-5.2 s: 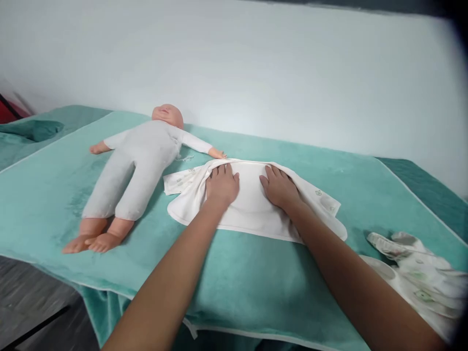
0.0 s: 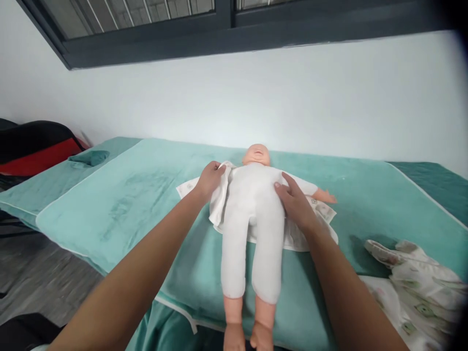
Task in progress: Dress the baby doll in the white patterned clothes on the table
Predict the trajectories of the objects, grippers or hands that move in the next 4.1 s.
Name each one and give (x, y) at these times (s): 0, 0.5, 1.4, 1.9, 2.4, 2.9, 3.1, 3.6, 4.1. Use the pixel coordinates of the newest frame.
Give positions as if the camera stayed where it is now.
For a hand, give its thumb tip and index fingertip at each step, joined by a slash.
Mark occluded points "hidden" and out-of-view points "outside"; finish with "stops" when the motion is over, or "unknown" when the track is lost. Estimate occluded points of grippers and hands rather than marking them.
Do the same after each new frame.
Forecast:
baby doll: (253, 203) (243, 209) (236, 214) (231, 213) (240, 210) stops
white patterned baby shirt: (223, 198) (243, 202) (271, 209) (273, 207) (256, 192) (239, 192) (236, 192) (233, 199) (239, 200)
left hand: (227, 166)/(224, 171) (261, 158)/(255, 162) (283, 179)/(291, 176) (268, 181)/(271, 180) (272, 166)/(277, 166) (228, 178)/(230, 173) (226, 226)/(223, 211) (201, 239)/(206, 239) (236, 172)/(242, 168)
right hand: (274, 184)/(280, 174) (257, 191)/(262, 176) (337, 170)/(322, 173) (309, 177)/(312, 187) (276, 188)/(274, 171) (262, 201)/(255, 199) (248, 227)/(249, 204) (247, 237)/(242, 234) (241, 176)/(237, 177)

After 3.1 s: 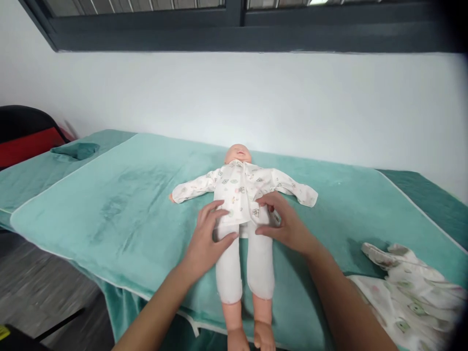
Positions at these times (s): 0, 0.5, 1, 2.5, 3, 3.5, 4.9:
white patterned baby pants: (408, 295) (408, 295) (408, 295) (408, 295) (408, 295) (408, 295) (398, 296)
left hand: (233, 228)/(229, 213) (206, 241)/(211, 241) (243, 173)/(248, 169) (172, 192)/(173, 176) (160, 184)/(161, 180) (194, 221)/(190, 209) (240, 232)/(225, 208)
right hand: (255, 229)/(256, 206) (256, 239)/(250, 236) (248, 177)/(243, 178) (303, 201)/(311, 194) (316, 191)/(316, 182) (275, 239)/(277, 224) (389, 257)/(387, 251)

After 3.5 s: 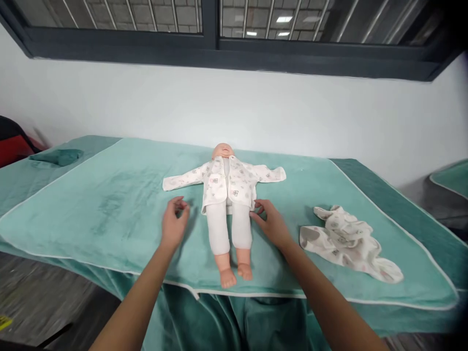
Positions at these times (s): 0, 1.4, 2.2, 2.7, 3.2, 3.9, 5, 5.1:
baby doll: (228, 198) (228, 191) (227, 183) stops
white patterned baby pants: (347, 242) (340, 242) (248, 227) (239, 250) (234, 243) (236, 254) (229, 246) (227, 241)
left hand: (188, 205)/(184, 197) (226, 206)/(213, 191) (242, 165)/(228, 165) (220, 157)/(203, 125) (231, 158)/(222, 165) (229, 181)/(236, 223) (217, 226)/(230, 194) (219, 224)/(226, 196)
right hand: (253, 211)/(254, 201) (329, 213)/(329, 211) (219, 145)/(239, 154) (240, 133)/(247, 137) (233, 206)/(234, 191) (278, 88)/(246, 142) (240, 147)/(213, 162) (238, 172)/(218, 177)

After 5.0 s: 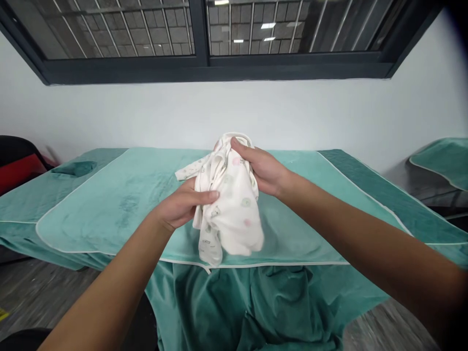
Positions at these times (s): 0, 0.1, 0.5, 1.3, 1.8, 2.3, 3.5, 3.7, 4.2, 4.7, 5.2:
white patterned baby pants: (230, 200) (228, 203) (231, 231) (226, 208) (221, 205) (217, 207) (232, 207) (228, 205) (232, 205) (230, 224) (229, 223)
left hand: (221, 189)/(229, 174) (222, 192)/(226, 178) (228, 215)/(230, 215) (230, 178)/(230, 176) (223, 177)/(221, 179) (220, 172)/(219, 177) (226, 188)/(228, 192) (218, 177)/(222, 180) (224, 191)/(225, 195) (216, 227)/(219, 224) (212, 219)/(214, 223)
right hand: (230, 138)/(215, 152) (232, 155)/(219, 163) (244, 214)/(241, 208) (247, 185)/(245, 183) (219, 185)/(220, 184) (218, 192)/(226, 197) (226, 186)/(227, 185) (224, 198)/(221, 197) (221, 192)/(223, 193) (223, 212)/(229, 211) (221, 210)/(229, 210)

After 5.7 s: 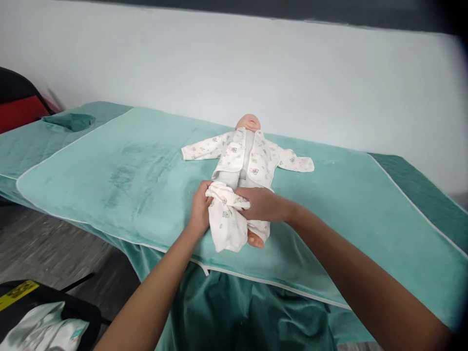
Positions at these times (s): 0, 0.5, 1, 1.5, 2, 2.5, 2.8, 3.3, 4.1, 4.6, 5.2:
white patterned baby pants: (234, 216) (235, 228) (238, 231) (236, 217) (241, 217) (237, 209) (239, 207) (239, 210) (239, 210) (238, 212) (237, 213)
left hand: (217, 193)/(217, 191) (218, 215)/(218, 217) (218, 220)/(222, 214) (216, 189)/(216, 180) (229, 222)/(224, 201) (218, 190)/(213, 183) (218, 185)/(216, 178) (211, 177)/(212, 173) (179, 160)/(176, 159) (222, 193)/(222, 188) (223, 196)/(218, 198)
right hand: (236, 214)/(239, 208) (235, 221)/(240, 216) (233, 217)/(242, 213) (242, 200)/(246, 200) (245, 200)/(251, 199) (246, 204)/(245, 200) (248, 191)/(247, 190) (263, 182)/(265, 177) (324, 175)/(325, 183) (263, 210)/(264, 201) (262, 207)/(266, 205)

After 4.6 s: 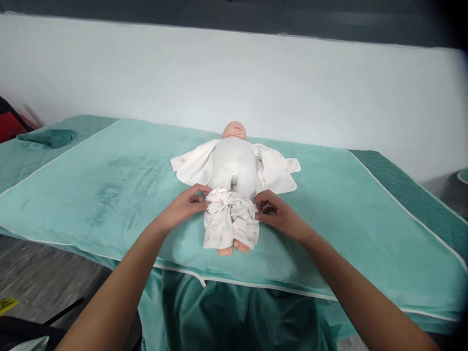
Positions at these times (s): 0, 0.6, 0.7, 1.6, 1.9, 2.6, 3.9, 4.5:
white patterned baby pants: (231, 218) (231, 219) (231, 220) (234, 208) (235, 208) (234, 203) stops
left hand: (212, 201)/(213, 196) (215, 204)/(209, 206) (213, 205)/(210, 208) (217, 154)/(215, 161) unknown
right hand: (254, 214)/(254, 205) (253, 211)/(257, 209) (253, 212)/(259, 210) (252, 155)/(257, 160) (255, 168)/(255, 168) (252, 164)/(259, 166) (244, 165)/(244, 162) unknown

